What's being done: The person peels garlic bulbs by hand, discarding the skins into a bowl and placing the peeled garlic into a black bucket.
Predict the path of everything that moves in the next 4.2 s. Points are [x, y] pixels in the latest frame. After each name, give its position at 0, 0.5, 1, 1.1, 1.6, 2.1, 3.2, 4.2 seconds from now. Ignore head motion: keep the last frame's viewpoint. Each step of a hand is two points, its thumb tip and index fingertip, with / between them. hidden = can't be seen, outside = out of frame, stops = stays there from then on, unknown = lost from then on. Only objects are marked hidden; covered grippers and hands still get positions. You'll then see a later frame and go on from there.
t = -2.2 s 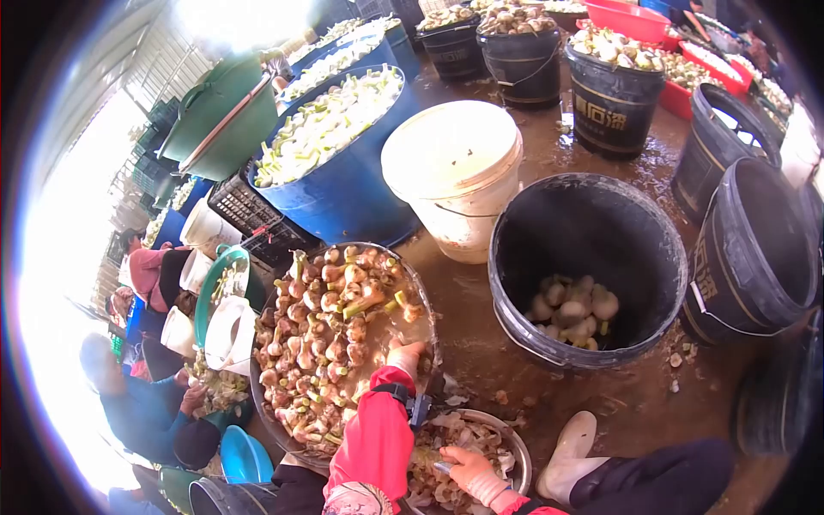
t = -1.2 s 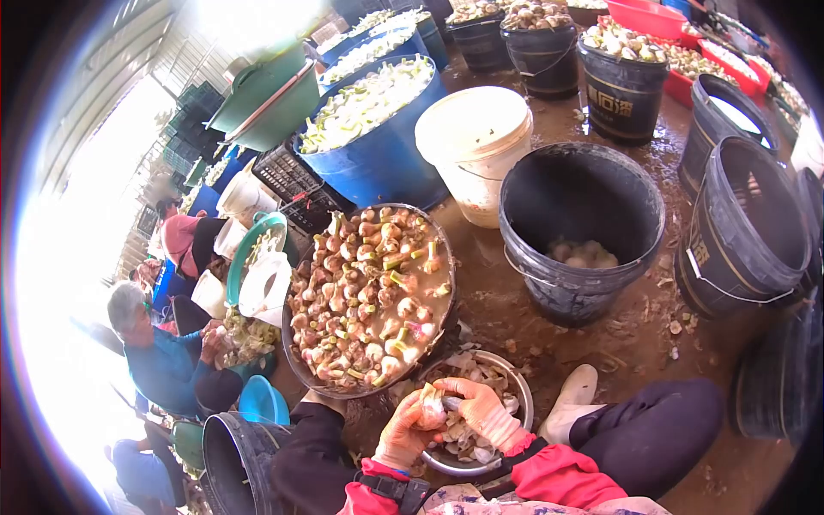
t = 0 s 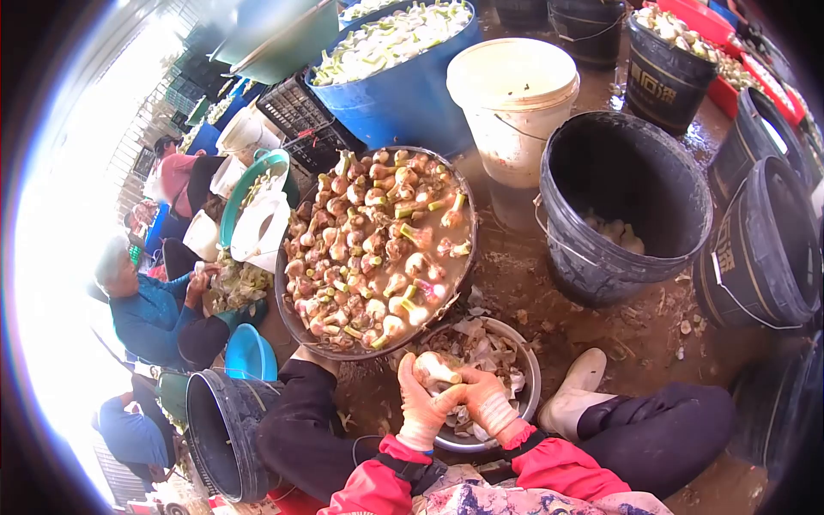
small peeling knife: [466, 381] [472, 377] [446, 400] [449, 396] [460, 377] [503, 353] [480, 345] [464, 380]
garlic bulb: [434, 371] [436, 407] [432, 405] [434, 401] [428, 399] [411, 367] hidden hidden
garlic bulb: hidden hidden hidden hidden hidden hidden [440, 333] [452, 381]
left hand: [453, 378]/[418, 353] [411, 396]/[433, 389] [422, 394]/[425, 377] [441, 404]/[428, 374] [406, 392]/[421, 377] [386, 368]/[408, 359] [433, 324]/[437, 319] [463, 392]/[449, 369]
right hand: [449, 384]/[443, 379] [469, 373]/[469, 368] [445, 398]/[441, 375] [448, 393]/[441, 371] [463, 378]/[456, 362] [498, 347]/[492, 337] [485, 345]/[481, 323] [458, 377]/[456, 358]

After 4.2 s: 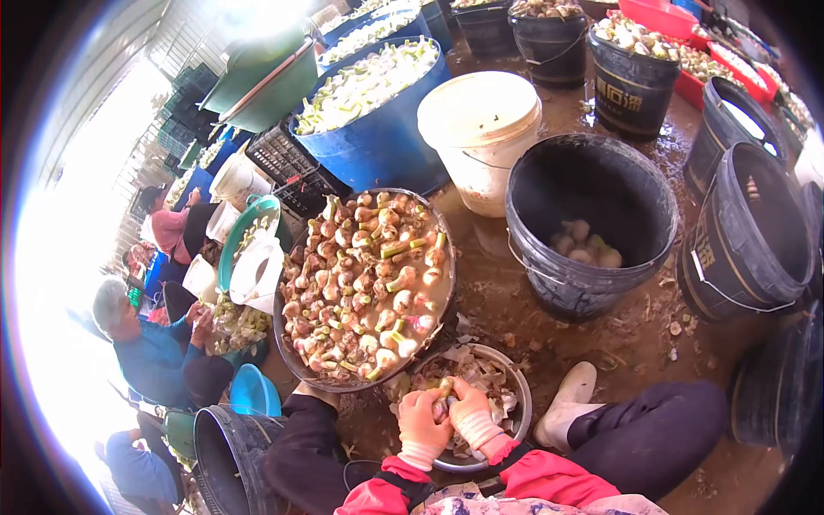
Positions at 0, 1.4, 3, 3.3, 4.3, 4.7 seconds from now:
garlic bulb: [440, 403] [408, 400] [455, 295] [608, 188] hidden hidden
garlic bulb: hidden hidden hidden hidden [439, 395] [417, 401]
left hand: [451, 413]/[436, 393] [399, 383]/[407, 384] [411, 292]/[444, 289] [416, 321]/[418, 316] [447, 409]/[438, 379] [389, 390]/[409, 385]
right hand: [446, 399]/[444, 382] [436, 415]/[427, 407] [445, 445]/[439, 437] [451, 419]/[431, 406] [447, 395]/[443, 372] [444, 397]/[437, 378]

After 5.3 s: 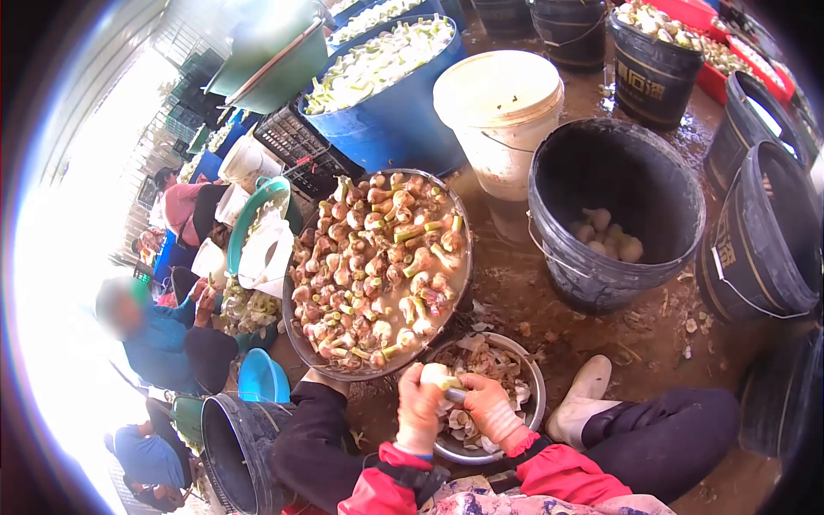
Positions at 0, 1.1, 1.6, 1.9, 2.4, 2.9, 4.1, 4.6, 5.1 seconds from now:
small peeling knife: [455, 394] hidden [468, 395] [468, 390] [464, 386] [472, 369] [453, 400] [453, 402] [484, 383]
garlic bulb: [435, 379] [435, 420] [404, 403] [430, 372] hidden hidden hidden hidden hidden
garlic bulb: hidden hidden hidden hidden hidden [428, 312] [438, 396] [435, 379] [434, 417]
left hand: [429, 379]/[422, 368] [450, 430]/[430, 403] [383, 392]/[407, 393] [415, 355]/[431, 354] [434, 282]/[435, 275] [425, 303]/[431, 300] [416, 389]/[422, 375] [425, 378]/[425, 363] [423, 402]/[435, 393]
right hand: [449, 397]/[444, 389] [450, 405]/[437, 386] [460, 392]/[459, 374] [470, 390]/[464, 371] [470, 386]/[462, 369] [476, 369]/[473, 350] [452, 397]/[442, 385] [443, 404]/[441, 398] [482, 386]/[474, 377]

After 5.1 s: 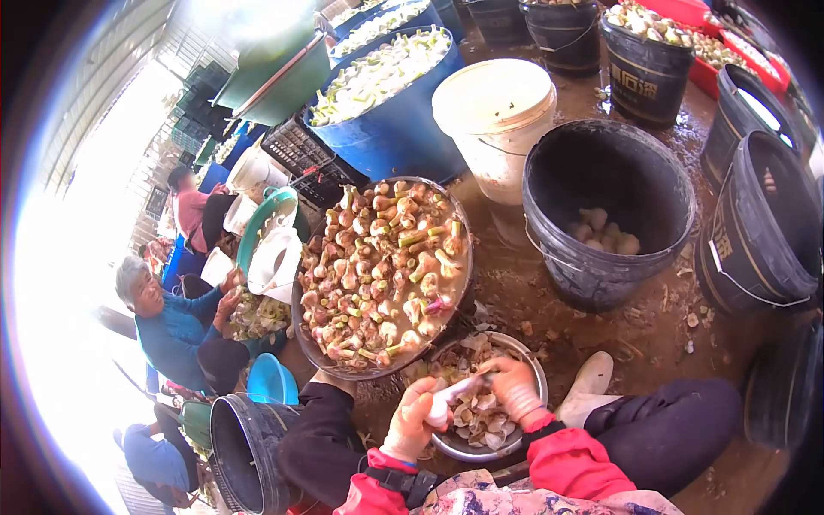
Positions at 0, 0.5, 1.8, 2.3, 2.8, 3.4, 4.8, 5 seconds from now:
small peeling knife: [485, 379] [476, 394] [457, 383] [462, 379] [467, 391] [455, 392] hidden [458, 390]
garlic bulb: [436, 409] [386, 408] hidden hidden hidden hidden hidden hidden
garlic bulb: hidden hidden hidden [421, 352] [454, 395] [424, 391] [436, 380] [434, 393]
left hand: [425, 394]/[437, 387] [358, 399]/[387, 399] [449, 295]/[446, 297] [417, 353]/[424, 335] [464, 410]/[456, 378] [404, 380]/[413, 376] [448, 382]/[427, 357] [431, 381]/[432, 374]
right hand: [484, 382]/[476, 373] [481, 393]/[475, 385] [466, 388]/[460, 365] [457, 376]/[456, 363] [464, 389]/[457, 368] [453, 390]/[453, 368] [446, 403]/[440, 397] [458, 395]/[451, 389]

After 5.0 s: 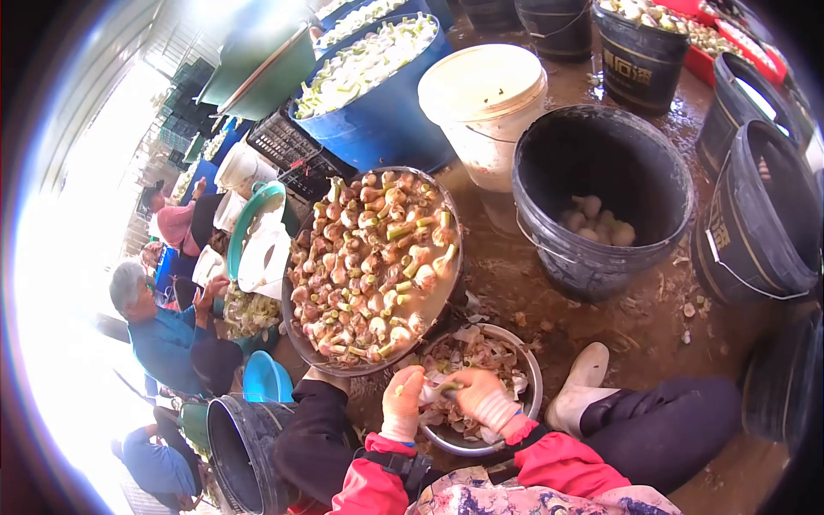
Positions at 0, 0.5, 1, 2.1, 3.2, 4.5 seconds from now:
small peeling knife: [451, 386] [452, 397] [487, 361] [451, 396] [455, 373] [457, 380]
garlic bulb: [426, 390] [417, 412] [432, 387] [413, 256] hidden hidden
left hand: [422, 378]/[424, 370] [426, 408]/[416, 387] [405, 377]/[415, 377] [385, 261]/[398, 253] [443, 388]/[432, 359] [413, 356]/[426, 362]
right hand: [451, 391]/[444, 386] [453, 391]/[448, 375] [481, 359]/[481, 341] [453, 396]/[445, 388] [451, 366]/[452, 351] [454, 374]/[448, 361]

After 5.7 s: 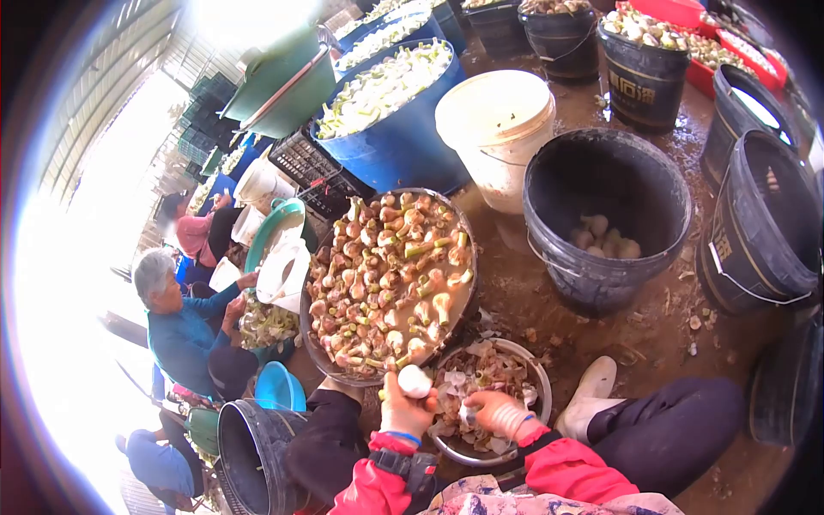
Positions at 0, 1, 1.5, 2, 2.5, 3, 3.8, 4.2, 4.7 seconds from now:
small peeling knife: [469, 412] [468, 370] [485, 383] [472, 390] [457, 401] [443, 411] [443, 419] [443, 422] hidden
garlic bulb: hidden [444, 343] [469, 385] [451, 406] [440, 381] [418, 401] [402, 424] [418, 419] [416, 406]
left hand: [385, 369]/[416, 372] [441, 325]/[444, 326] [477, 403]/[456, 372] [417, 389]/[415, 375] [413, 373]/[432, 366] [396, 394]/[414, 382] [372, 404]/[402, 406] [399, 393]/[428, 399] [386, 399]/[419, 397]
right hand: [475, 415]/[466, 404] [476, 374]/[469, 351] [482, 379]/[482, 355] [461, 389]/[454, 373] [471, 390]/[458, 372] [439, 413]/[436, 404] [497, 396]/[490, 391] [447, 417]/[438, 396] [456, 418]/[449, 402]

